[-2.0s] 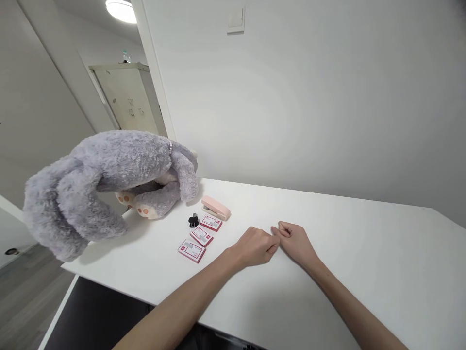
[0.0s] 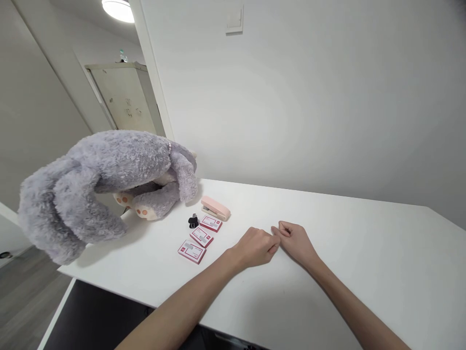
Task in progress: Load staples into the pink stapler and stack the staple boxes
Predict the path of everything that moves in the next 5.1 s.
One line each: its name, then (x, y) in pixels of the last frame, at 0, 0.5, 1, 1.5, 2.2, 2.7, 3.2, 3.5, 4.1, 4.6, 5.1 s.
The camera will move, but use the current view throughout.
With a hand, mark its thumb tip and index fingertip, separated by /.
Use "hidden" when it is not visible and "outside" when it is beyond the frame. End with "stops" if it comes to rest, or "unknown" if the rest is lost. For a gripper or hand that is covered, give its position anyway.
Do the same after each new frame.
pink stapler: (216, 208) (216, 208) (216, 208) (216, 208) (216, 208) (233, 209) (252, 210) (257, 215) (267, 222) (274, 224) (276, 225)
left hand: (267, 247)/(267, 253) (266, 247)/(267, 253) (266, 248)/(267, 253) (267, 248)/(267, 253) (242, 207)/(241, 195) (233, 206)/(224, 190) (256, 216)/(254, 198) (267, 229)/(256, 204) (255, 223)/(252, 206) (271, 227)/(262, 211) (271, 228)/(263, 214)
right hand: (274, 229)/(291, 236) (274, 230)/(291, 236) (274, 230)/(291, 236) (274, 230)/(291, 236) (275, 231)/(292, 236) (275, 231)/(292, 237) (275, 229)/(292, 236) (275, 223)/(283, 229) (274, 230)/(272, 214) (273, 224)/(275, 219) (270, 226)/(273, 218)

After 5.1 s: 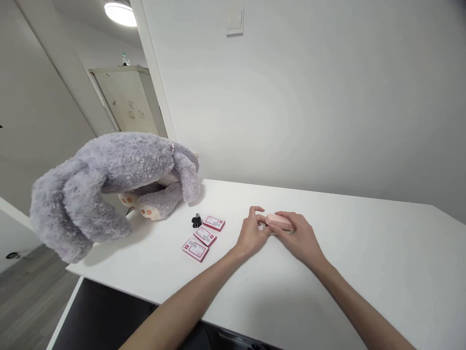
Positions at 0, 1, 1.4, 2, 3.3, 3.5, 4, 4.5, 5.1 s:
pink stapler: (278, 223) (278, 224) (277, 225) (278, 224) (292, 223) (294, 225) (292, 228) (286, 228) (286, 228)
left hand: (273, 227)/(266, 213) (271, 229)/(269, 217) (272, 229)/(270, 218) (274, 229)/(270, 218) (287, 235)/(277, 220) (284, 236)/(276, 219) (278, 231)/(272, 216) (273, 220)/(268, 208) (217, 244)/(209, 227)
right hand: (273, 225)/(275, 217) (275, 224)/(276, 219) (274, 225)/(276, 220) (275, 224)/(278, 219) (319, 203)/(307, 208) (322, 208)/(314, 208) (315, 216)/(313, 211) (303, 215)/(298, 211) (295, 219)/(288, 219)

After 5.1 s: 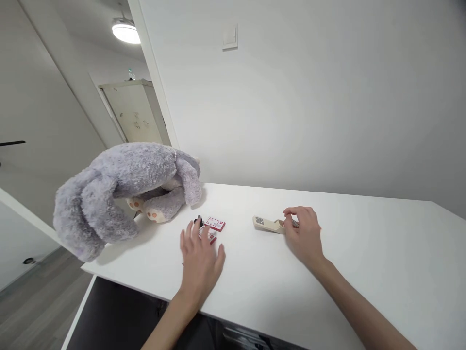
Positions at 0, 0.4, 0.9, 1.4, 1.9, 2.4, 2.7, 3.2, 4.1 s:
pink stapler: (279, 226) (281, 227) (291, 223) stops
red and white staple box: (193, 250) (190, 252) (225, 246) (246, 247) (246, 247) (247, 244) (251, 234) (248, 234) (254, 230)
left hand: (218, 243)/(209, 227) (195, 262)/(187, 240) (233, 258)/(220, 231) (251, 259)/(240, 232) (245, 256)/(237, 237) (247, 255)/(239, 239) (240, 247)/(238, 238) (239, 247)/(239, 239) (240, 245)/(241, 247)
right hand: (290, 217)/(283, 218) (286, 219)/(281, 222) (259, 243)/(256, 245) (252, 250)/(248, 248) (255, 241)/(251, 241) (256, 241)/(254, 245) (259, 230)/(258, 228) (259, 233)/(256, 233) (264, 226)/(259, 216)

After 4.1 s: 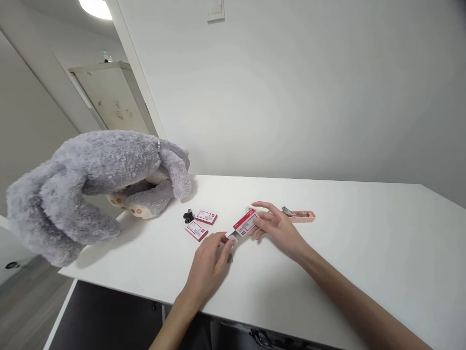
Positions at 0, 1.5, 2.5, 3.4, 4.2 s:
pink stapler: (290, 216) (290, 216) (277, 212) (263, 204) (264, 206)
red and white staple box: (245, 224) (191, 238) stops
small silver strip of staples: hidden (230, 258) (237, 253) (277, 201) (274, 203)
left hand: (231, 240)/(232, 242) (198, 247)/(184, 232) (248, 200)/(247, 198) (241, 201)/(245, 203) (240, 201)/(244, 202)
right hand: (255, 219)/(250, 208) (245, 245)/(240, 244) (238, 255)/(239, 255) (282, 201)/(280, 202) (278, 206)/(277, 206)

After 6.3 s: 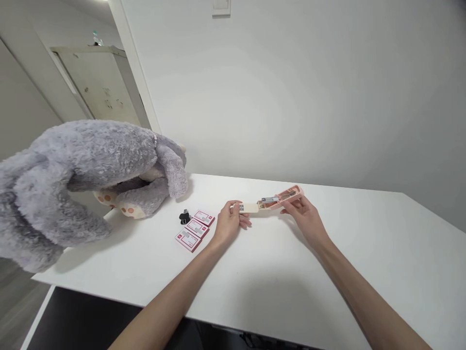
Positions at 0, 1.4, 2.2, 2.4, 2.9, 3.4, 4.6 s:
pink stapler: (269, 204) (266, 216) (270, 215) (271, 214) (268, 217) (275, 231) (288, 246)
red and white staple box: (188, 239) (188, 239) (188, 239) (188, 239) (185, 235) (218, 242) (237, 243)
red and white staple box: (197, 227) (197, 227) (197, 227) (197, 227) (198, 227) (233, 244) (252, 243)
red and white staple box: (204, 218) (204, 218) (204, 218) (204, 218) (211, 221) (250, 244) (283, 270)
left hand: (240, 201)/(242, 204) (246, 202)/(258, 212) (252, 215)/(250, 207) (242, 230)/(240, 215) (218, 244)/(217, 224) (241, 275)/(256, 253) (255, 262)/(251, 223)
right hand: (284, 200)/(281, 197) (268, 217)/(265, 210) (270, 213)/(270, 205) (269, 213)/(270, 206) (269, 217)/(269, 211) (274, 230)/(274, 221) (319, 249)/(314, 247)

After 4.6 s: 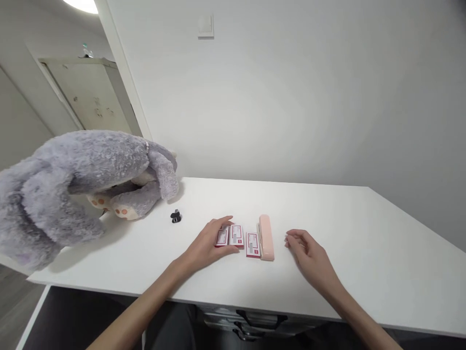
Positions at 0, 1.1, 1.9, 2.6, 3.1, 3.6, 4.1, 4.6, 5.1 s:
red and white staple box: (222, 236) (255, 234) (255, 236) stops
red and white staple box: (236, 236) (255, 253) stops
black binder clips: (175, 216) (175, 216) (175, 216) (175, 216) (175, 216) (189, 217) (248, 221) (254, 224) (254, 224)
left hand: (238, 251)/(234, 218) (252, 230)/(255, 214) (247, 232)/(252, 224) (231, 225)/(240, 218) (185, 223)/(183, 208) (184, 230)/(192, 216) (233, 230)/(251, 222) (234, 228)/(248, 212) (222, 217)/(226, 211)
right hand: (291, 237)/(290, 237) (289, 239)/(287, 240) (287, 242)/(286, 244) (287, 242)/(286, 244) (287, 243)/(286, 245) (287, 243)/(285, 245) (287, 243)/(284, 244) (287, 243)/(284, 245) (286, 252)/(282, 251)

